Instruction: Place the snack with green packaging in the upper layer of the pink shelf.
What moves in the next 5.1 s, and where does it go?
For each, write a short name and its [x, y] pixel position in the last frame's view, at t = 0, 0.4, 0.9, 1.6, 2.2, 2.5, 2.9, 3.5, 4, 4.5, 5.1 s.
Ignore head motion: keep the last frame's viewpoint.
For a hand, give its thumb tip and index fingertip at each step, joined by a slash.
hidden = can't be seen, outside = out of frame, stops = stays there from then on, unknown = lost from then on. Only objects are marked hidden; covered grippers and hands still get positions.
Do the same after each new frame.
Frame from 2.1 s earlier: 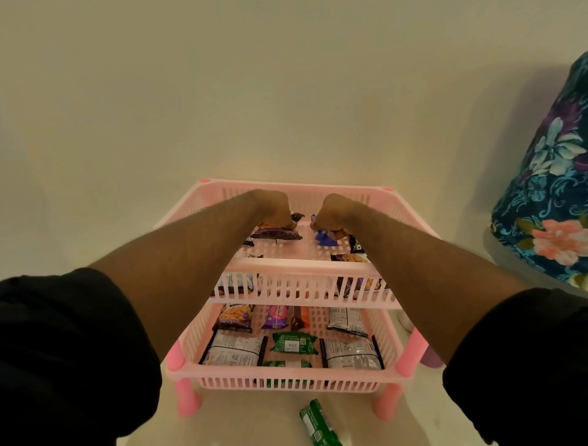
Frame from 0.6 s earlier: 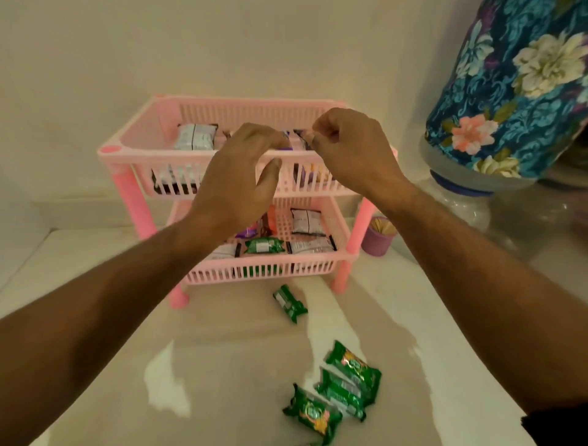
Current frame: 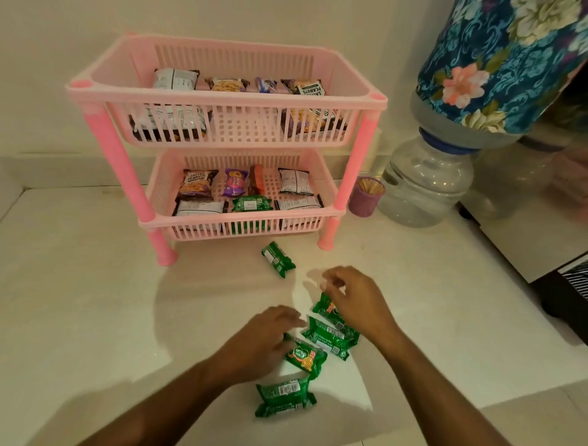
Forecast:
green snack packet with orange print: [304, 355] [306, 358] [293, 333] [256, 70] [244, 76] [243, 94] [244, 122] [243, 131] [247, 128] stops
green snack packet with orange print: [332, 313] [332, 308] [333, 287] [309, 14] [265, 33] [249, 50] [249, 79] [242, 91] [236, 101] hidden hidden
left hand: [295, 340]/[309, 320] [298, 360]/[313, 335] [286, 331]/[300, 306] [244, 87]/[253, 45] [242, 80]/[244, 67] [241, 98]/[246, 94] [238, 112]/[245, 108] [236, 122]/[238, 116] [217, 39]/[218, 37] [214, 176]/[219, 165] [266, 289]/[275, 279]
right hand: [323, 282]/[321, 275] [332, 315]/[331, 295] [331, 294]/[329, 273] [310, 34]/outside [265, 39]/[264, 16] [251, 62]/[249, 44] [245, 94]/[243, 85] [251, 102]/[242, 104] [247, 81]/[244, 78] [287, 104]/[284, 97] [349, 273]/[348, 268]

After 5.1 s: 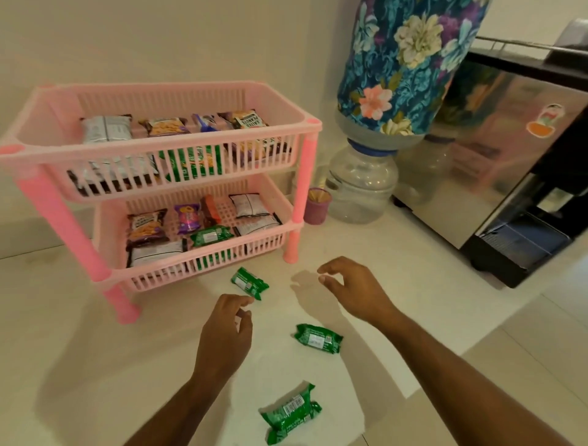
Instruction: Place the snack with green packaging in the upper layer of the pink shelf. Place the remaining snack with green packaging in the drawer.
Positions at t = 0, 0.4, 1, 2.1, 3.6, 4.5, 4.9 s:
green snack packet with white label: [319, 338] [319, 338] [319, 338] [319, 338] [319, 338] [324, 344] [388, 354]
bulky green snack packet with barcode: [291, 414] [291, 414] [291, 414] [291, 414] [291, 414] [315, 407] [387, 406]
white drawer: hidden hidden [441, 381] [461, 364] [493, 414] stops
left hand: [249, 314]/[255, 302] [312, 345]/[322, 335] [389, 367]/[398, 356] [379, 370]/[385, 357] [360, 396]/[370, 384] [310, 432]/[316, 391] [376, 426]/[385, 393]
right hand: [323, 278]/[320, 273] [354, 325]/[353, 316] [432, 353]/[443, 338] [467, 362]/[447, 367] [426, 359]/[434, 347] [331, 355]/[327, 331] [389, 366]/[389, 341]

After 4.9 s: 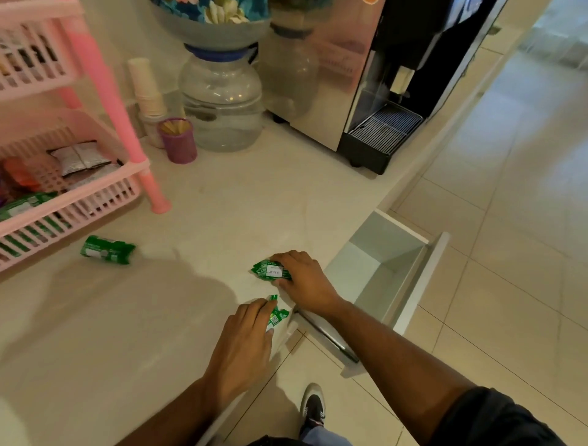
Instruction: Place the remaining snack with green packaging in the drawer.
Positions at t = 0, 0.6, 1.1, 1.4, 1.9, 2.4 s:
green snack packet with white label: [273, 270] [371, 258] [364, 285] [361, 298] [359, 306] [368, 301]
bulky green snack packet with barcode: [274, 316] [363, 290] [353, 305] [356, 318] [328, 332] hidden
left hand: [270, 336]/[274, 305] [357, 302]/[361, 276] [349, 307]/[344, 301] [356, 313]/[344, 305] [353, 316]/[344, 310] [353, 300]/[350, 296]
right hand: [276, 280]/[273, 258] [372, 269]/[368, 249] [369, 283]/[362, 279] [361, 298]/[353, 287] [357, 303]/[352, 297] [352, 288]/[349, 281]

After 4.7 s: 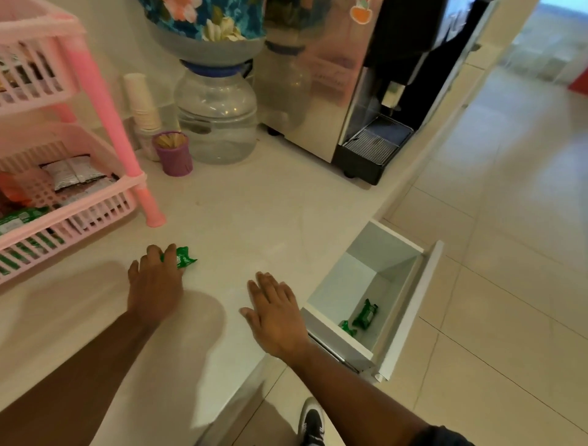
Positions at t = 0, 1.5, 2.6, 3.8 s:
green snack packet with white label: [178, 257] [349, 308] hidden hidden
white drawer: [373, 294] [373, 294] [371, 279] [331, 289]
left hand: [181, 276]/[171, 254] [339, 316]/[340, 313] [343, 270]/[348, 262] [249, 274]/[250, 263]
right hand: [248, 304]/[255, 279] [411, 305]/[423, 292] [383, 288]/[393, 277] [316, 260]/[344, 260]

